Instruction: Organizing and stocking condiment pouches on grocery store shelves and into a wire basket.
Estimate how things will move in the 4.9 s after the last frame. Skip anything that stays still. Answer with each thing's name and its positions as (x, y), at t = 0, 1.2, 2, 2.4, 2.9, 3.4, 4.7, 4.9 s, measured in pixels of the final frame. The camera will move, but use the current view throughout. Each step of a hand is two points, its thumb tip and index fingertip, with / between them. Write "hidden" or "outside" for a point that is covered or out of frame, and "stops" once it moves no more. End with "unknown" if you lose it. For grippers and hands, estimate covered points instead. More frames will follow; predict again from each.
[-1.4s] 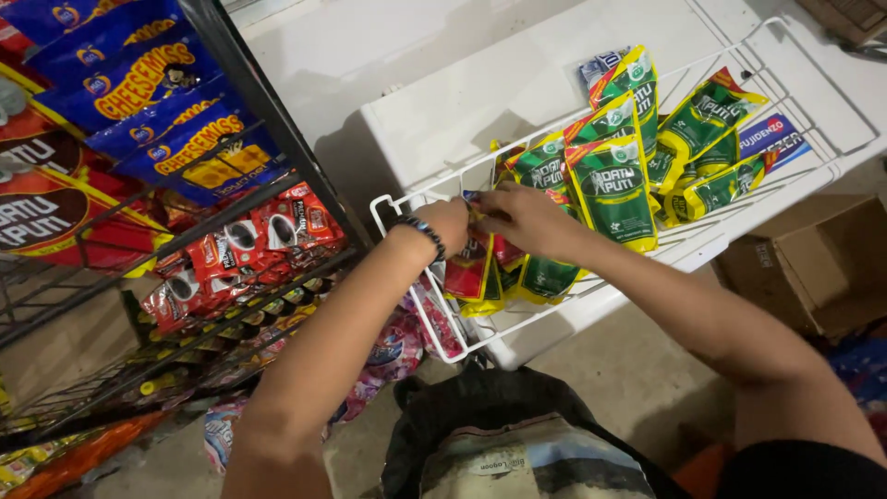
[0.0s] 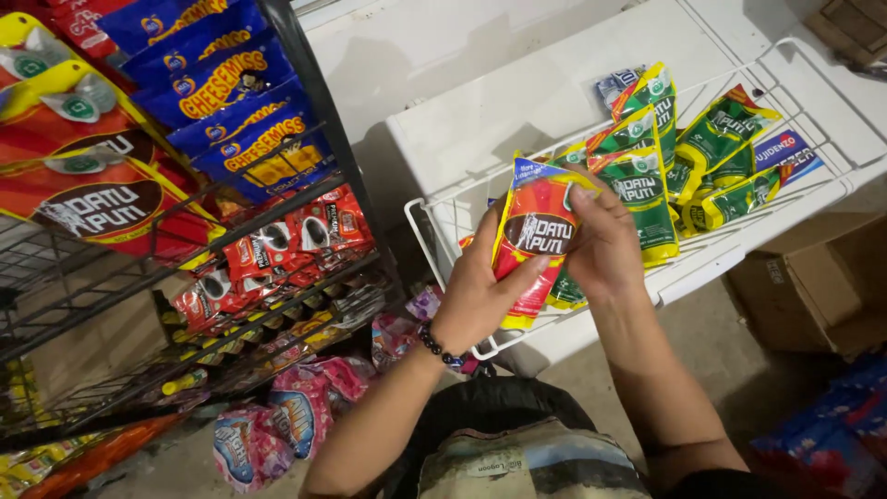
red Datu Puti soy sauce pouch: (535, 241) (506, 241) (535, 298) (506, 365) (402, 392) (209, 395) outside outside
left hand: (546, 261)/(516, 194) (535, 258)/(526, 230) (536, 305)/(517, 274) (512, 379)/(500, 372) (386, 392)/(370, 374) (177, 445)/(170, 377) outside outside
right hand: (578, 189)/(566, 167) (550, 267)/(545, 254) (527, 256)/(512, 244) (494, 242)/(459, 267) (409, 267)/(404, 295) (296, 316)/(290, 324) outside outside

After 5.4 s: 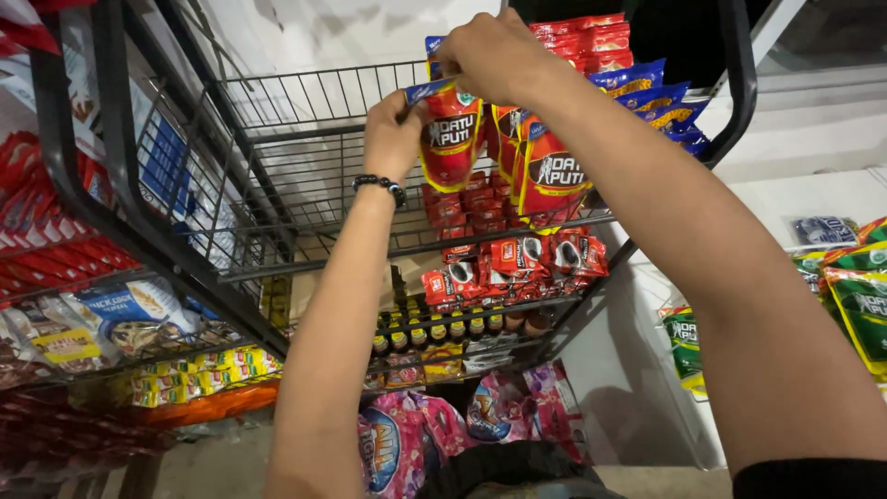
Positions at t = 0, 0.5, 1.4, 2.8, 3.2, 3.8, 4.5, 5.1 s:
red Datu Puti soy sauce pouch: (450, 136) (459, 133) (467, 132) (470, 138) (437, 194) stops
red Datu Puti soy sauce pouch: (726, 324) (726, 324) (726, 324) (726, 324) (726, 324) (750, 371) (706, 390) (756, 379)
left hand: (427, 106)/(426, 107) (455, 166)/(433, 129) (456, 159)/(445, 129) (455, 178)/(432, 151) (560, 230)/(559, 221) (743, 339)/(732, 336) (692, 344)/(684, 340) (754, 348)/(751, 345)
right hand: (466, 87)/(454, 75) (476, 78)/(466, 69) (488, 77)/(481, 65) unknown

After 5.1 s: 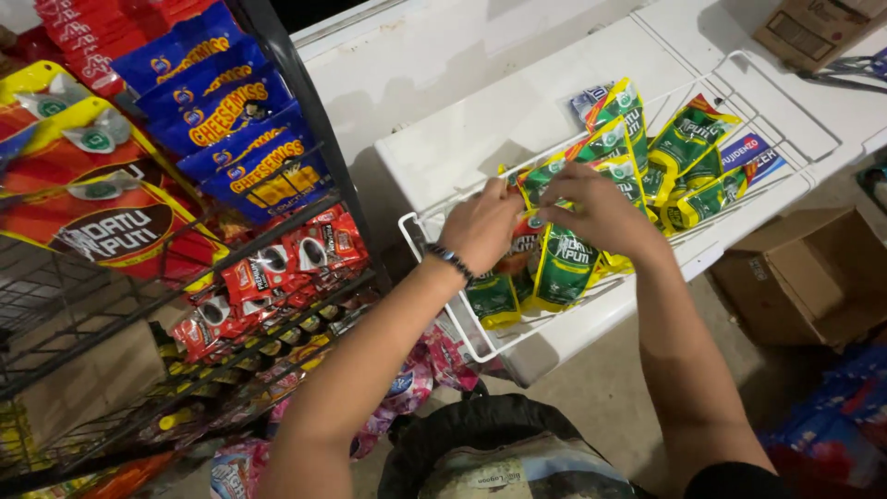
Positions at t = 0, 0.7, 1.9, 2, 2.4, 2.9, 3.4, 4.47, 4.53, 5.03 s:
red Datu Puti soy sauce pouch: (521, 247) (462, 301) (147, 461) (146, 472) (223, 454) (259, 431) (265, 423) (236, 387) (226, 392) outside
left hand: (508, 220)/(507, 217) (441, 297)/(457, 279) outside/(107, 456) outside/(99, 478) (193, 473)/(159, 454) (224, 441)/(187, 424) (231, 428)/(196, 403) (182, 450)/(196, 410) (158, 464)/(164, 427) outside
right hand: (541, 219)/(541, 203) (497, 246)/(499, 219) (270, 457)/(249, 434) (270, 450)/(248, 426) (265, 405)/(253, 390) (284, 370)/(278, 365) (289, 362)/(277, 360) (290, 346)/(280, 357) (290, 346)/(279, 357) (145, 338)/(141, 316)

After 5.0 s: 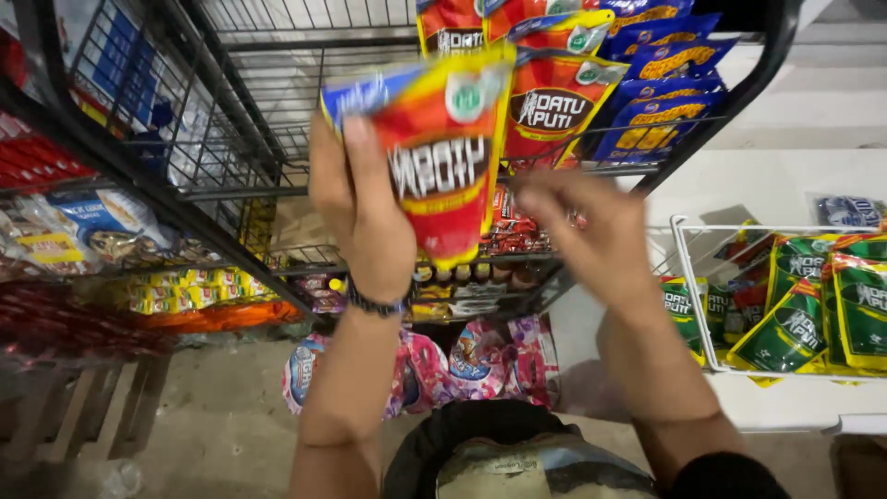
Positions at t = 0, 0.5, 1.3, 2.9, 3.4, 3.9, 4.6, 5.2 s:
red Datu Puti soy sauce pouch: (434, 159) (433, 54) (452, 70) (463, 82) (465, 82) (474, 114) stops
left hand: (348, 127)/(375, 110) outside (414, 20)/(410, 20) (458, 124)/(427, 77) (456, 133)/(438, 94) (444, 117)/(397, 68) (807, 350)/(787, 327) (716, 308)/(712, 307)
right hand: (529, 197)/(527, 181) outside outside (497, 6)/outside (500, 2)/outside unknown

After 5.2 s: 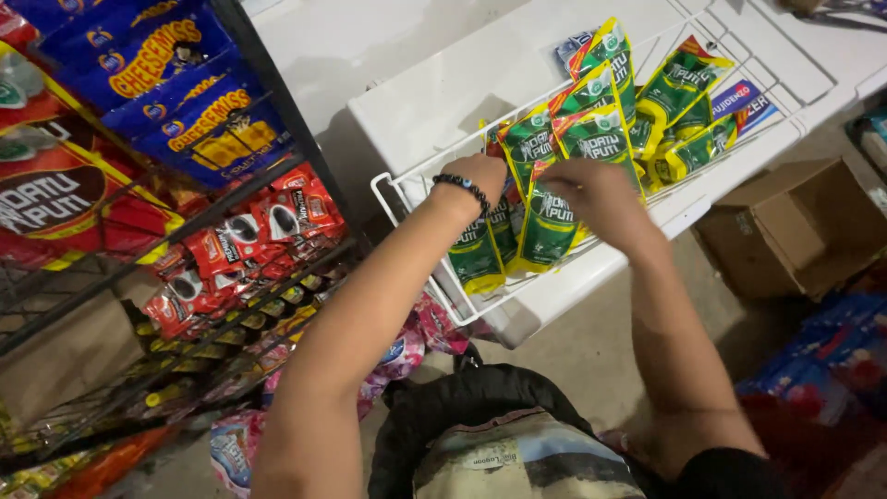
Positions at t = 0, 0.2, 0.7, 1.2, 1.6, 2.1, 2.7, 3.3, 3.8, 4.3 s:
red Datu Puti soy sauce pouch: hidden hidden (513, 167) (517, 179) (502, 155) (448, 230) (323, 336) (201, 401) (214, 394) (246, 376)
left hand: (488, 183)/(489, 182) (493, 182)/(494, 176) (489, 193)/(490, 183) (503, 176)/(502, 172) (503, 151)/(485, 128) (433, 220)/(457, 204) (322, 329)/(341, 306) (202, 415)/(170, 413) (210, 419)/(182, 396) (185, 440)/(159, 394)
right hand: (552, 188)/(545, 176) (518, 183)/(514, 184) (538, 181)/(551, 176) (531, 191)/(522, 168) (536, 141)/(533, 138) (481, 134)/(480, 124) (344, 387)/(319, 348) (304, 350)/(307, 351) (260, 338)/(247, 352) (291, 319)/(279, 327)

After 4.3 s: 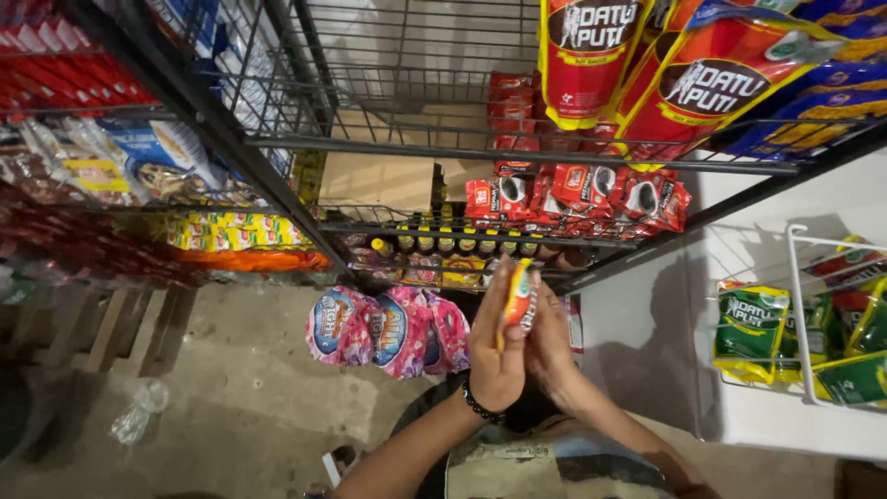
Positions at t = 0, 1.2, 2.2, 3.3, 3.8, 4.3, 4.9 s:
red Datu Puti soy sauce pouch: (517, 301) (532, 191) (618, 60) (626, 72) (624, 74) (674, 70) (674, 70)
left hand: (520, 324)/(506, 270) (472, 174)/(487, 163) outside (593, 134)/(585, 91) (559, 128)/(532, 96) (707, 142)/(681, 112) (869, 325)/(847, 306)
right hand: (541, 280)/(521, 278) (587, 246)/(583, 248) outside (704, 6)/outside (693, 20)/outside outside (816, 380)/(819, 369)

